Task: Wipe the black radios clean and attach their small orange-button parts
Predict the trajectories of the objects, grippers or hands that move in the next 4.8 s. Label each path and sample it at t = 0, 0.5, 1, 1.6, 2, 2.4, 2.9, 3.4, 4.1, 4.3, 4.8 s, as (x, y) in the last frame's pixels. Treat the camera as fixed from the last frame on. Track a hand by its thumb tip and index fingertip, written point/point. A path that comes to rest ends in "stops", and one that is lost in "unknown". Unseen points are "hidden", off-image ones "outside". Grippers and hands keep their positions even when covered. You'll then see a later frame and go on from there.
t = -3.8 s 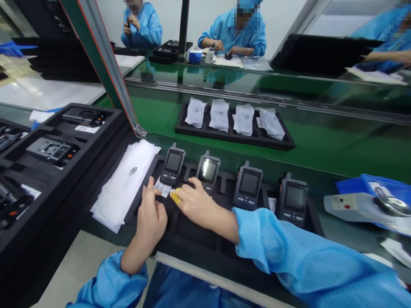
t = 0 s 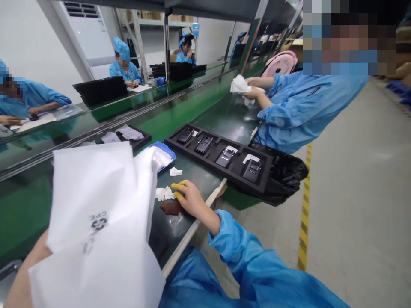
stack of white plastic bags: hidden hidden (203, 170) (196, 157) (193, 161) (195, 170) stops
white plastic bag: hidden hidden hidden hidden hidden (194, 158) (192, 145) (196, 162) (92, 295) (95, 286) (81, 294)
black foam tray with devices: (218, 156) (221, 150) (223, 146) stops
right hand: (176, 192)/(171, 185) (212, 161)/(213, 158) (229, 146)/(207, 164) (192, 146)/(193, 144) (191, 150)/(193, 146) (199, 164)/(200, 160) (205, 142)/(207, 140) (201, 152)/(203, 153) (81, 261)/(104, 214) (92, 255)/(100, 216) (108, 205)/(110, 193)

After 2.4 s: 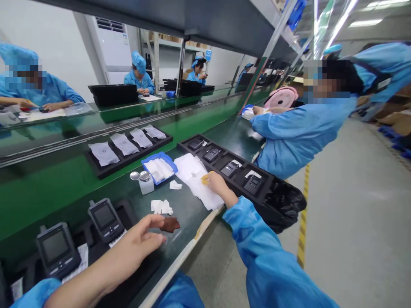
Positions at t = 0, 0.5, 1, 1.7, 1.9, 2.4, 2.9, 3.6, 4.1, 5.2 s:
black radio: (106, 220) (106, 220) (106, 220) (106, 220) (106, 220) (106, 220) (110, 216) outside outside (27, 270)
white plastic bag: (196, 174) (197, 160) (200, 177) (106, 285) (108, 278) (94, 286) outside outside outside (58, 261)
left hand: (168, 235)/(167, 222) (133, 273)/(140, 259) unknown
right hand: (200, 180)/(202, 176) (209, 160)/(211, 159) (205, 170)/(206, 171) (71, 273)/(100, 221) (81, 267)/(95, 222) (105, 211)/(108, 198) (80, 201)/(87, 198) outside/(16, 216) outside/(2, 264) outside/(2, 263)

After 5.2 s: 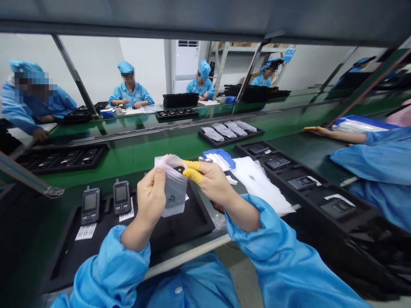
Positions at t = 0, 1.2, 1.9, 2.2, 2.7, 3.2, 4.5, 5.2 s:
black radio: (151, 186) (151, 186) (151, 186) (151, 186) (151, 186) (151, 186) (153, 171) (136, 182)
white plastic bag: (171, 187) (186, 201) stops
white plastic bag: hidden hidden (236, 174) (176, 206) (132, 233) (130, 169) (111, 219) (125, 227)
left hand: (163, 166)/(172, 174) (182, 182)/(179, 172) (196, 181)/(197, 184) (167, 184)/(168, 183) (129, 206)/(132, 208) (130, 233)/(139, 240) (113, 214)/(111, 215) (128, 213)/(128, 215)
right hand: (180, 174)/(173, 167) (253, 174)/(258, 172) (242, 170)/(240, 171) (183, 210)/(183, 211) (132, 205)/(138, 196) (150, 156)/(154, 156) (152, 157)/(150, 157) (144, 153)/(147, 153)

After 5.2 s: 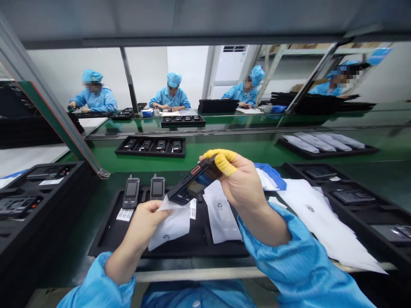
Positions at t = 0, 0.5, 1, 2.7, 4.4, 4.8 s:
white plastic bag: (170, 222) (173, 227) (179, 221) (182, 189) (187, 212) (187, 212)
white plastic bag: hidden hidden hidden hidden (186, 227) (171, 258)
left hand: (176, 209)/(172, 211) (176, 206)/(174, 211) (184, 207)/(181, 208) (170, 157)/(179, 162) (201, 185)/(207, 203) (187, 212)/(186, 219)
right hand: (217, 155)/(211, 155) (202, 158)/(198, 160) (199, 149)/(198, 154) (185, 196)/(186, 193) (225, 225)/(218, 225) (185, 246)/(184, 247)

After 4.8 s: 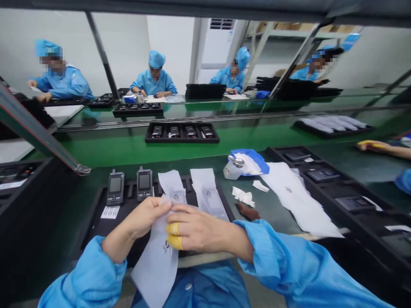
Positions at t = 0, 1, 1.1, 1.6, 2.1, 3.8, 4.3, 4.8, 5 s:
black radio: (145, 184) (132, 163) (127, 172) (134, 174) (142, 182) hidden hidden hidden hidden
white plastic bag: (159, 257) (127, 233) (130, 232) (135, 229) (138, 227) hidden (139, 213) stops
white plastic bag: hidden hidden hidden hidden hidden hidden hidden (304, 167) (213, 178)
left hand: (175, 208)/(175, 213) (130, 205)/(129, 206) (132, 205)/(130, 206) (133, 207)/(131, 211) (135, 200)/(141, 196) unknown
right hand: (173, 242)/(173, 242) (141, 135)/(142, 139) (139, 136)/(142, 142) (145, 140)/(148, 145) (134, 162)/(136, 164) (258, 157)/(254, 152) (306, 197)/(314, 197) (307, 170)/(297, 168) (222, 188)/(215, 193)

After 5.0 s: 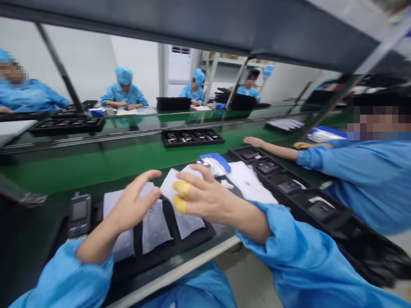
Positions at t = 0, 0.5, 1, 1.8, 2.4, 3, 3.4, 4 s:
black radio: (80, 214) (80, 214) (71, 207) (48, 189) (28, 201) (49, 215) hidden hidden
white plastic bag: (177, 187) (90, 220) (10, 272) (22, 283) (43, 257) (60, 246) (36, 230) hidden
left hand: (160, 189)/(160, 183) (89, 222)/(107, 220) outside (19, 259)/(24, 260) (40, 253)/(44, 256) (48, 240)/(64, 236) outside/(40, 221) unknown
right hand: (185, 194)/(180, 200) (97, 196)/(105, 191) (13, 216)/(31, 217) (48, 165)/(48, 165) (41, 153)/(58, 157) (38, 177)/(58, 177) (35, 194)/(43, 180) (135, 180)/(132, 173)

